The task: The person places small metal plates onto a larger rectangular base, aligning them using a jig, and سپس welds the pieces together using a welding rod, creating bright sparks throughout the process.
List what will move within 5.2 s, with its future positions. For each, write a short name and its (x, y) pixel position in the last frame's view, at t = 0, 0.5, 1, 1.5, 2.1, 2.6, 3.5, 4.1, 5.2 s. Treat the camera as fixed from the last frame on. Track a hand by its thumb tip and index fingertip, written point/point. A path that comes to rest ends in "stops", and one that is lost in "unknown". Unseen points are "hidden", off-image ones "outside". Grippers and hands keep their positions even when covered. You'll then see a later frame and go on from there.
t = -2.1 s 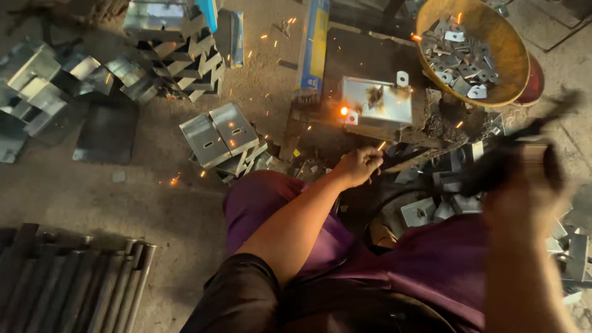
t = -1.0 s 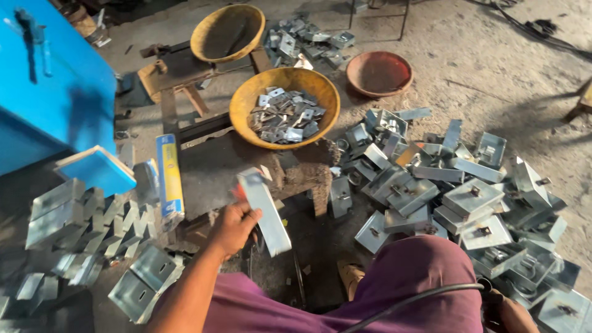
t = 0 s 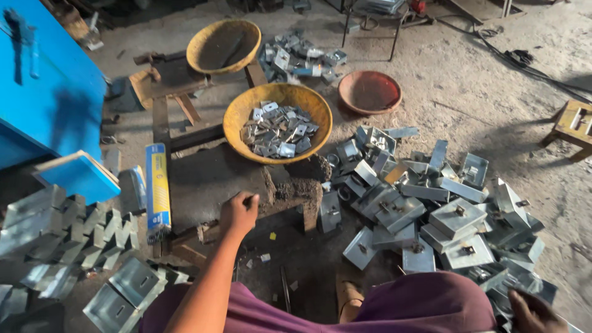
rectangular metal box base: (457, 217) (457, 217) (457, 217) (457, 217) (481, 175) (468, 179) (315, 185) (210, 217) (203, 207)
welding electrode holder with rod: (485, 300) (486, 297) (437, 238) (412, 231) (416, 237) (416, 237) hidden hidden hidden
left hand: (258, 193)/(254, 194) (245, 204)/(241, 208) (247, 199)/(242, 206) (249, 202)/(244, 210) (233, 205)/(230, 213) (233, 211)/(231, 217) (225, 221)/(229, 219) (209, 238)/(206, 236) (190, 231)/(188, 236)
right hand: (523, 306)/(524, 307) (484, 279)/(472, 280) (450, 247)/(440, 243) (420, 236)/(411, 227) (478, 189)/(489, 176) (468, 182)/(479, 176) (329, 176)/(332, 159) (220, 204)/(224, 192) (274, 145)/(269, 131)

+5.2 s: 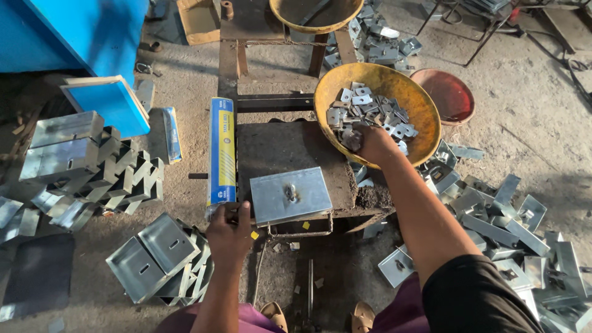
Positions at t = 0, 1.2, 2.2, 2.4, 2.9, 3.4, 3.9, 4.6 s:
welding electrode holder with rod: hidden hidden hidden hidden hidden (564, 256) (413, 266) (372, 282)
small metal plate with hole: hidden (355, 143) (304, 231) (291, 228) (294, 224) (270, 229) (261, 231) (264, 233)
left hand: (246, 205)/(239, 208) (249, 206)/(244, 210) (309, 218)/(308, 218) (297, 208)/(298, 211) (303, 216)/(300, 214) (278, 216)/(277, 223) (268, 220)/(270, 224) (269, 223)/(269, 228)
right hand: (353, 145)/(354, 127) (353, 146)/(356, 142) (358, 235)/(353, 202) (468, 244)/(481, 223) (473, 276)/(484, 264) (542, 239)/(559, 228) (391, 285)/(416, 258) (351, 302)/(369, 266)

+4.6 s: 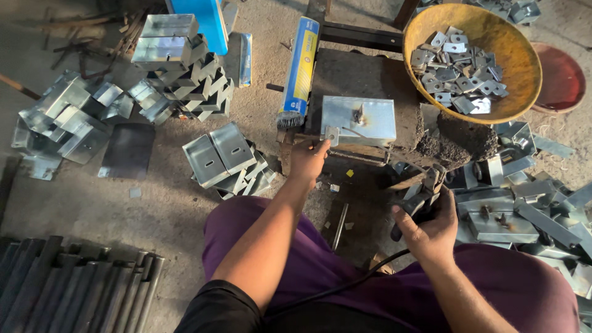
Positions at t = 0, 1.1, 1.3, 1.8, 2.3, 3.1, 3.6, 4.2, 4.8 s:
welding electrode holder with rod: (419, 201) (419, 201) (416, 202) (419, 204) (418, 203) (341, 212) (313, 197) stops
left hand: (329, 142)/(327, 147) (328, 142)/(324, 151) (328, 140)/(324, 149) (328, 143)/(326, 151) (325, 145)/(325, 151) (360, 181)/(358, 181) (368, 193)/(364, 191) (373, 192)/(371, 190) (373, 192)/(372, 190)
right hand: (396, 209)/(421, 185) (399, 206)/(421, 183) (393, 208)/(416, 184) (396, 208)/(418, 186) (395, 207)/(416, 185) (342, 226)/(345, 194) (314, 218)/(314, 187) (313, 215)/(304, 187) (309, 214)/(305, 187)

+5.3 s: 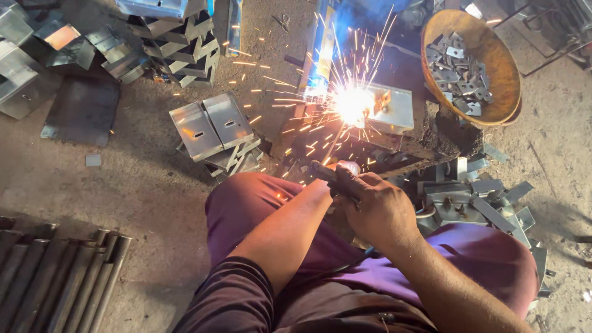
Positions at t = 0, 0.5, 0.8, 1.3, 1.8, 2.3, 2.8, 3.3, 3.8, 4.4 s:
rectangular metal box base: (381, 108) (381, 108) (381, 108) (387, 129) (382, 120) (390, 126) stops
welding electrode holder with rod: (339, 180) (456, 163) (519, 208) (492, 201) (488, 197) (480, 195) (467, 188) (460, 194) (461, 195) (447, 210)
small metal plate with hole: (358, 122) (358, 122) (357, 130) (355, 141) (403, 107) (409, 108) stops
left hand: (366, 183)/(364, 181) (358, 190)/(356, 187) (392, 139)/(396, 133) (389, 113)/(383, 112) (383, 105)/(366, 101) (351, 127)/(340, 125) (333, 137)/(331, 130) (326, 163)/(326, 158) (348, 160)/(344, 159) (346, 139)/(342, 144)
right hand: (336, 199)/(336, 169) (446, 165)/(453, 149) (551, 201)/(540, 185) (509, 190)/(502, 184) (485, 189)/(498, 182) (467, 191)/(487, 182) (456, 186)/(470, 179) (455, 187)/(462, 183) (452, 190)/(465, 183) (425, 214)/(455, 193)

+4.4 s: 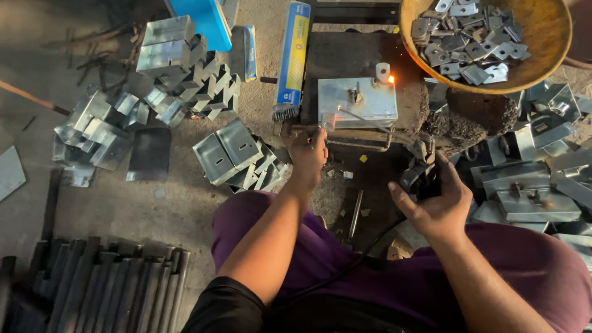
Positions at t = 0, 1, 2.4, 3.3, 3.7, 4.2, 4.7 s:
welding electrode holder with rod: (419, 173) (407, 171) (416, 170) (422, 158) (341, 201) (317, 197) (316, 197)
left hand: (324, 129)/(324, 135) (323, 128)/(324, 130) (325, 134)/(325, 135) (329, 130)/(332, 138) (361, 151)/(358, 153) (378, 190)/(370, 185) (387, 159)/(378, 157)
right hand: (393, 185)/(425, 150) (383, 181)/(413, 152) (398, 176)/(413, 157) (403, 167)/(424, 145) (341, 219)/(343, 188) (321, 216)/(318, 186) (321, 215)/(313, 188)

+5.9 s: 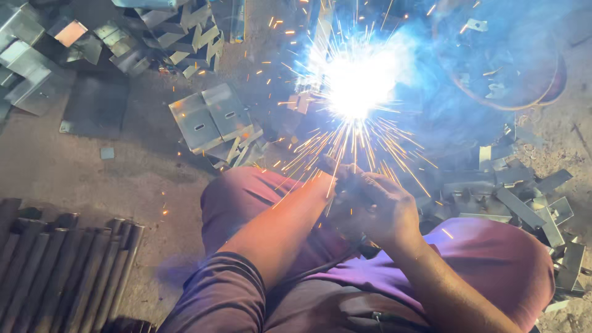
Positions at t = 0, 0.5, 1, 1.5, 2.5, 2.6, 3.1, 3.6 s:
rectangular metal box base: (379, 90) (379, 90) (379, 90) (379, 90) (387, 111) (383, 109) (359, 100) (454, 158)
welding electrode holder with rod: (345, 179) (355, 173) (476, 187) (454, 164) (459, 160) (458, 157) (527, 197) (488, 316)
left hand: (384, 155)/(374, 153) (377, 170)/(367, 166) (353, 223)/(341, 215) (305, 147)/(296, 133) (363, 142)/(368, 152) (360, 138)/(365, 144) (345, 111)/(345, 118) (426, 148)/(415, 148)
right hand: (350, 203)/(351, 170) (354, 191)/(360, 161) (478, 165)/(492, 153) (434, 168)/(458, 145) (436, 164)/(455, 151) (435, 164)/(451, 148) (549, 191)/(535, 186) (528, 315)/(516, 309)

